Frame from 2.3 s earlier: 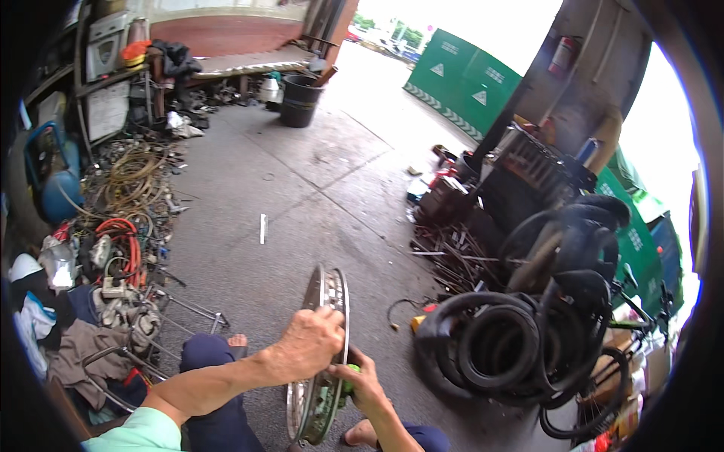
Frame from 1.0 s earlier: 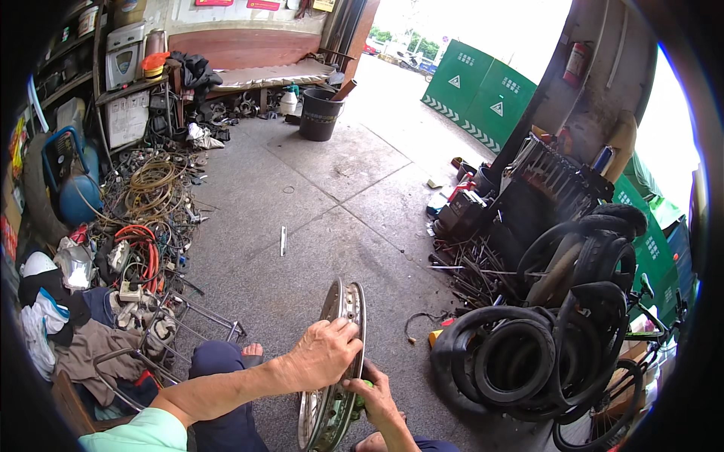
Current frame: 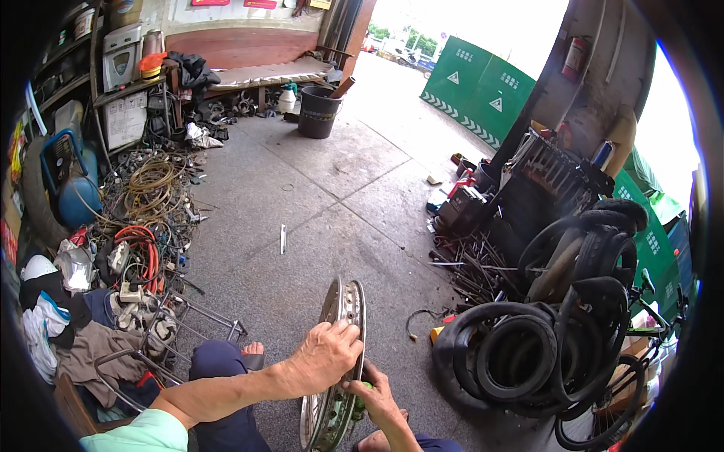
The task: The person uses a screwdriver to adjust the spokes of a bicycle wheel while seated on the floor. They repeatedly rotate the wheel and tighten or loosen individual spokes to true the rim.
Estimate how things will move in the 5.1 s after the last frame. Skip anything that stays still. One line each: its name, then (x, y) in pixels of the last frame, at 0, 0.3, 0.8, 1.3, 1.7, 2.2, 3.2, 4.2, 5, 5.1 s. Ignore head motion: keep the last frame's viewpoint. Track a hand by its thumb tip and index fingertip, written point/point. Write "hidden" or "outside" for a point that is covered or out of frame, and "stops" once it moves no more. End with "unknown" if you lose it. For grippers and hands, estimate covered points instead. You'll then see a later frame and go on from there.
green and black screwdriver: (361, 399) (360, 402) (361, 403) (359, 401) (358, 404) (360, 405) (350, 391) (352, 386) (367, 385) (368, 387)
left hand: (344, 364)/(350, 348) (345, 360)/(350, 347) (357, 357)/(352, 347) (318, 332)/(304, 326) (310, 375)/(303, 369) (297, 382)/(298, 378) (333, 381)/(331, 376) (330, 368)/(336, 359) (327, 355)/(333, 343) (329, 370)/(342, 358)
right hand: (343, 384)/(344, 365) (343, 384)/(345, 365) (344, 386)/(346, 366) (341, 383)/(340, 365) (339, 386)/(339, 371) (340, 388)/(339, 372) (333, 375)/(333, 361) (336, 371)/(342, 358) (347, 362)/(348, 364) (348, 363)/(349, 366)

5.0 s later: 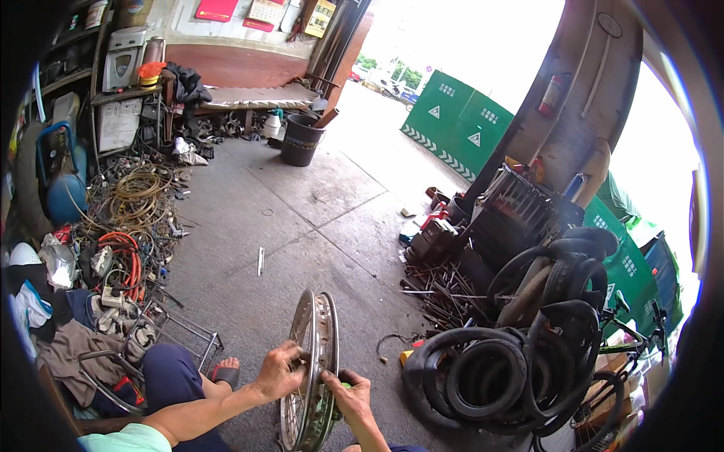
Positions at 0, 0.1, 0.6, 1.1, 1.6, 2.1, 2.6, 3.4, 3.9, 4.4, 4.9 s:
green and black screwdriver: (342, 395) (343, 397) (343, 398) (343, 398) (344, 398) (343, 405) (399, 376) (378, 389) (378, 386) (379, 390) (346, 374)
left hand: (305, 367)/(310, 356) (306, 381)/(318, 371) (312, 389)/(319, 380) (314, 382)/(320, 373) (318, 379)/(324, 370) (323, 380)/(325, 377) (326, 383)/(322, 381) (329, 379)/(330, 375) stops
right hand: (323, 373)/(323, 376) (324, 374)/(325, 378) (322, 379)/(327, 377) (323, 374)/(327, 380) (327, 373)/(328, 380) (332, 370)/(332, 382) (409, 355)/(402, 371) (472, 382)/(432, 398) (470, 365)/(433, 389) (472, 379)/(434, 396) (399, 360)/(397, 359)

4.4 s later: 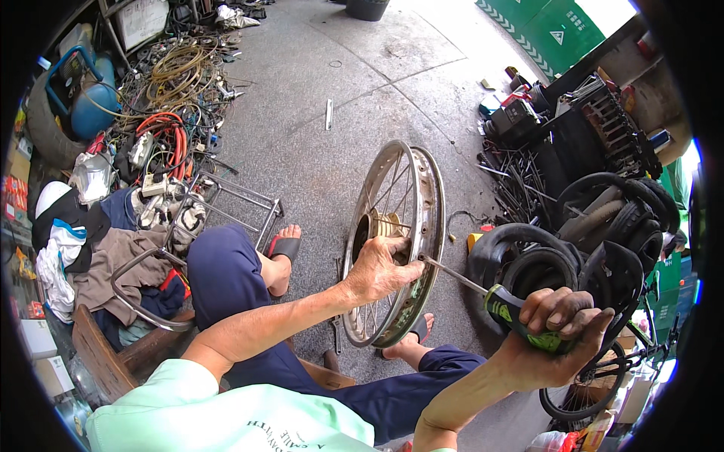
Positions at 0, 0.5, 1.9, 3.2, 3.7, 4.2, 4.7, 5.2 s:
green and black screwdriver: (503, 305) (489, 285) (493, 271) (486, 248) (488, 245) (477, 243) (486, 246) (491, 250)
right hand: (607, 322)/(566, 332) (576, 285)/(553, 275) (492, 289)/(508, 256) (482, 258)/(512, 218) (485, 262)/(510, 213) (486, 261)/(513, 226) (488, 253)/(512, 209) (503, 276)/(511, 217)

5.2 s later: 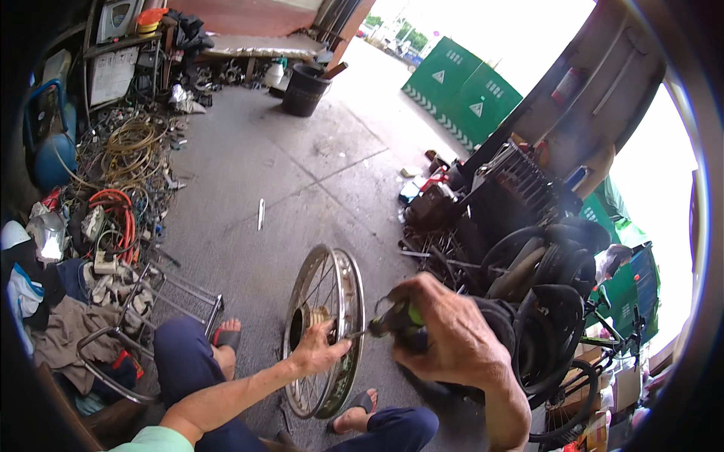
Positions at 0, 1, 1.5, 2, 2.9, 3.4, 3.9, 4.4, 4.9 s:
green and black screwdriver: (388, 324) (389, 321) (383, 321) (399, 324) (355, 367) (334, 348) (344, 344) (413, 349) (423, 324)
left hand: (350, 342)/(345, 337) (338, 332)/(352, 328) (337, 343)/(347, 331) (325, 327)/(337, 326) (332, 319)/(330, 310) (326, 315)/(313, 305) (331, 332)/(334, 320) (337, 339)/(337, 322) (350, 321)/(348, 319)
right hand: (402, 340)/(399, 301) (409, 320)/(427, 297) (410, 323)/(412, 297) (403, 327)/(432, 301) (340, 356)/(340, 346) (320, 339)/(318, 331) (328, 332)/(326, 328) (438, 313)/(431, 311) (501, 308)/(474, 292)

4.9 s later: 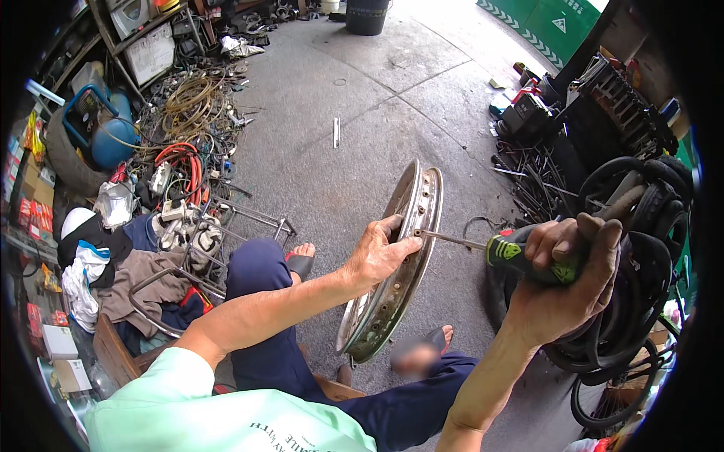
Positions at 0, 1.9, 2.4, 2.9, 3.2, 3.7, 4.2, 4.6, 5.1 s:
silver spoked wheel rim: (393, 262) (394, 279) (404, 293) (405, 287) (408, 291) (382, 274) stops
green and black screwdriver: (506, 253) (489, 219) (491, 228) (485, 223) (483, 229) (454, 192) (451, 210) (461, 207) (452, 210)
left hand: (420, 241)/(420, 239) (433, 281)/(426, 274) (430, 278)/(434, 273) (423, 270)/(420, 268) (415, 271)/(415, 267) (415, 269)/(411, 262) (415, 268)/(416, 263) (415, 268)/(415, 260) (413, 271)/(417, 254)
right hand: (620, 246)/(584, 209) (482, 193)/(503, 170) (486, 195)/(525, 186) (483, 197)/(524, 186) (476, 216)/(499, 175) (455, 191)/(465, 147) (449, 199)/(468, 159) (467, 191)/(486, 155) (457, 198)/(479, 158)

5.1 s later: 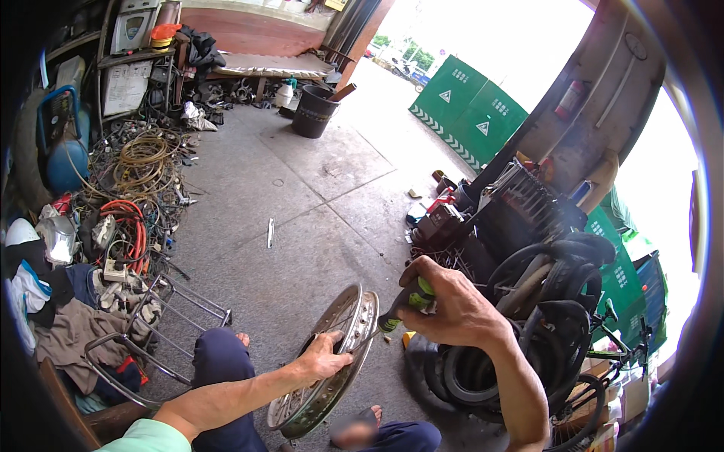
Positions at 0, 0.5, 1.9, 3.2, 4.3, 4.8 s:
right hand: (399, 308)/(413, 285) (399, 313)/(409, 290) (393, 297)/(427, 290) (390, 296)/(419, 284) (410, 314)/(417, 284) (419, 303)/(427, 280)

